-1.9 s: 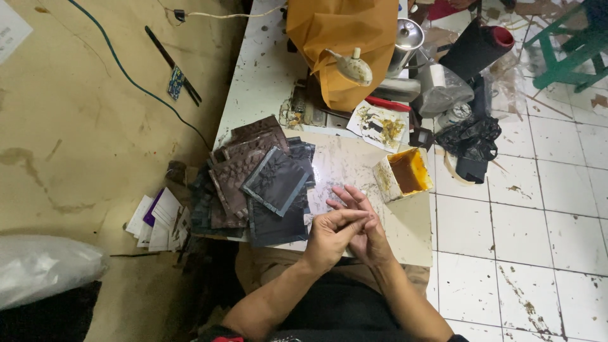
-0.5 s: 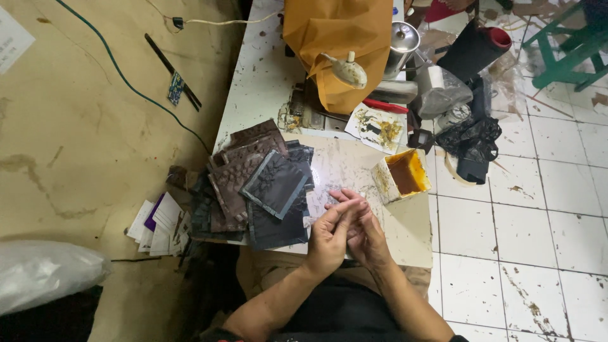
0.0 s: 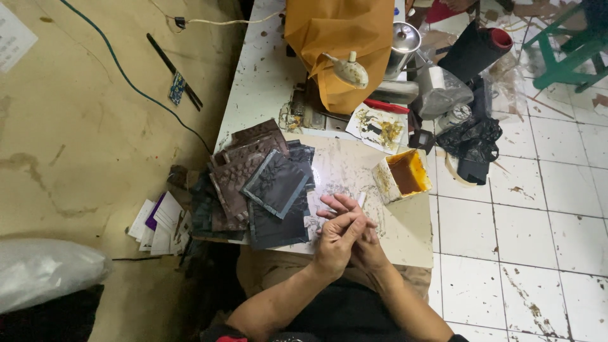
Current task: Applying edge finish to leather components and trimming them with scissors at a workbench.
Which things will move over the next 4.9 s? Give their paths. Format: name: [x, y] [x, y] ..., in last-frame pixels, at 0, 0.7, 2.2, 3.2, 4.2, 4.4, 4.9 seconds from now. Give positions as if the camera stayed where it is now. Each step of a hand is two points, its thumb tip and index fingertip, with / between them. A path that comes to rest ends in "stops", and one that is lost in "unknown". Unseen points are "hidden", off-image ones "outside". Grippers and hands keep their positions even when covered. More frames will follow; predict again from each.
left hand: [365, 215]/[377, 223] [352, 217]/[350, 225] [365, 234]/[363, 204] [379, 271]/[383, 234] [364, 207]/[362, 201] [365, 206]/[366, 198] [363, 211]/[367, 201]
right hand: [361, 216]/[339, 193] [352, 212]/[335, 201] [378, 217]/[366, 178] [393, 217]/[371, 186] [395, 191]/[456, 164] [393, 199]/[453, 172] [365, 202]/[360, 193]

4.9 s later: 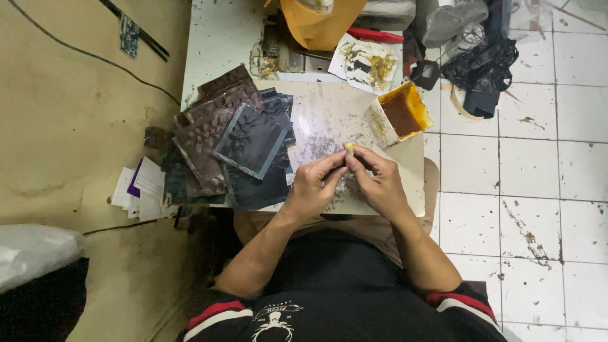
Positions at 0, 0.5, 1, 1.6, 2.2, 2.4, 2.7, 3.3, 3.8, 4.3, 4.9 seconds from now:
small white glue spreader stick: [349, 153] [335, 153] [335, 160] [340, 158] [343, 164] [341, 167] [337, 162] [345, 171] stops
left hand: [346, 167]/[350, 156] [343, 155]/[338, 148] [334, 145]/[333, 155] [312, 137]/[337, 145] [340, 150]/[344, 147] [337, 149]/[345, 152] [328, 144]/[338, 144] [343, 162]/[342, 162] [340, 165]/[345, 152] [342, 162]/[342, 163] [343, 165]/[344, 161]
right hand: [348, 158]/[342, 148] [336, 162]/[334, 153] [333, 166]/[332, 164] [334, 161]/[336, 154] [338, 167]/[336, 169] [335, 167]/[331, 172] [336, 167]/[329, 169] [337, 173]/[336, 184] [351, 171]/[351, 195] [352, 168]/[340, 176] [356, 168]/[342, 177]

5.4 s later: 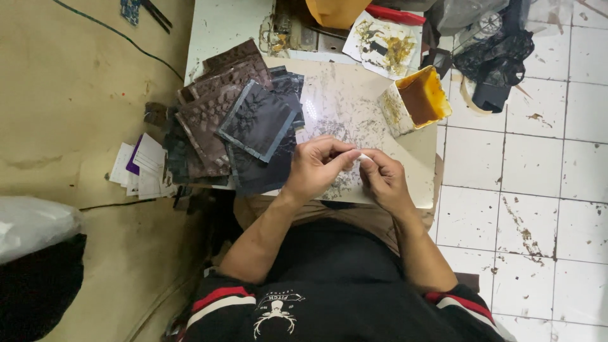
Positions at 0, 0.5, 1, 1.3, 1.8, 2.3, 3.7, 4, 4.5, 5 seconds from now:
left hand: [356, 154]/[354, 146] [348, 148]/[351, 144] [351, 153]/[352, 143] [352, 155]/[353, 151] [350, 154]/[355, 146] [348, 151]/[353, 148] [348, 152]/[350, 151] [346, 153]/[349, 146] [343, 148]/[349, 147] [351, 149]/[354, 155]

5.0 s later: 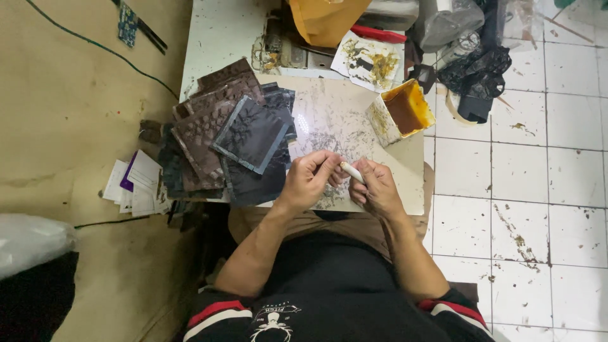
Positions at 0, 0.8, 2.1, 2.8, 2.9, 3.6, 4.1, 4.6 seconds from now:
small white glue spreader stick: [351, 172] [346, 161] [330, 162] [337, 147] stops
glue-stained white paper: [368, 62] [368, 62] [368, 62] [368, 62] [368, 62] [385, 47] [379, 58] [352, 75]
scissors with orange-brown handles: hidden hidden hidden hidden hidden [355, 69] [359, 54] [363, 39]
left hand: [342, 158]/[345, 164] [331, 152]/[337, 143] [334, 147]/[335, 148] [344, 148]/[344, 136] [345, 147]/[345, 135] [349, 144]/[348, 132] stops
right hand: [362, 160]/[347, 171] [359, 159]/[344, 168] [400, 146]/[446, 123] [405, 133]/[438, 94] [438, 99]/[442, 82] [412, 31]/[413, 34] [400, 34]/[398, 36] [377, 69]/[367, 46]

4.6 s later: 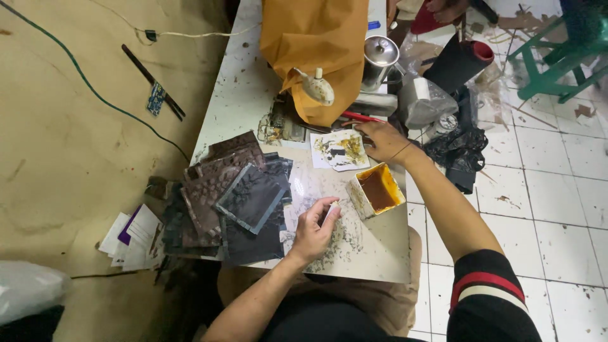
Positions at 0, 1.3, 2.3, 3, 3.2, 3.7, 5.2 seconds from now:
small white glue spreader stick: [330, 212] [328, 212] [329, 219] [327, 225] [330, 229] [330, 237] [337, 236]
scissors with orange-brown handles: [351, 123] [401, 146] [369, 248] [358, 248] [360, 254] [362, 266] [373, 269]
left hand: [337, 211]/[339, 202] [338, 210]/[339, 198] [332, 222]/[337, 205] [334, 228]/[337, 213] [332, 233]/[337, 221] [334, 240]/[339, 233] [336, 237]/[345, 222]
right hand: [364, 147]/[355, 128] [412, 166]/[419, 144] [360, 266]/[372, 244] [345, 264]/[359, 242] [348, 271]/[358, 250] [349, 280]/[362, 260] [357, 285]/[372, 267]

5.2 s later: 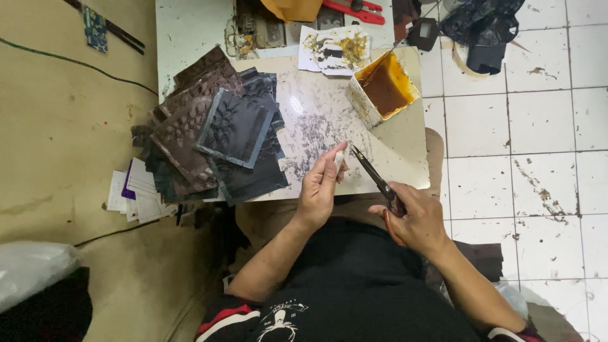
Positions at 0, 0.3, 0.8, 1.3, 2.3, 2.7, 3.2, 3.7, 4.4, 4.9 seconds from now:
left hand: [336, 162]/[345, 143] [341, 164]/[341, 149] [346, 170]/[345, 159] [343, 168]/[343, 146] [344, 167]/[348, 148] [347, 171]/[348, 157] [343, 169]/[349, 152] stops

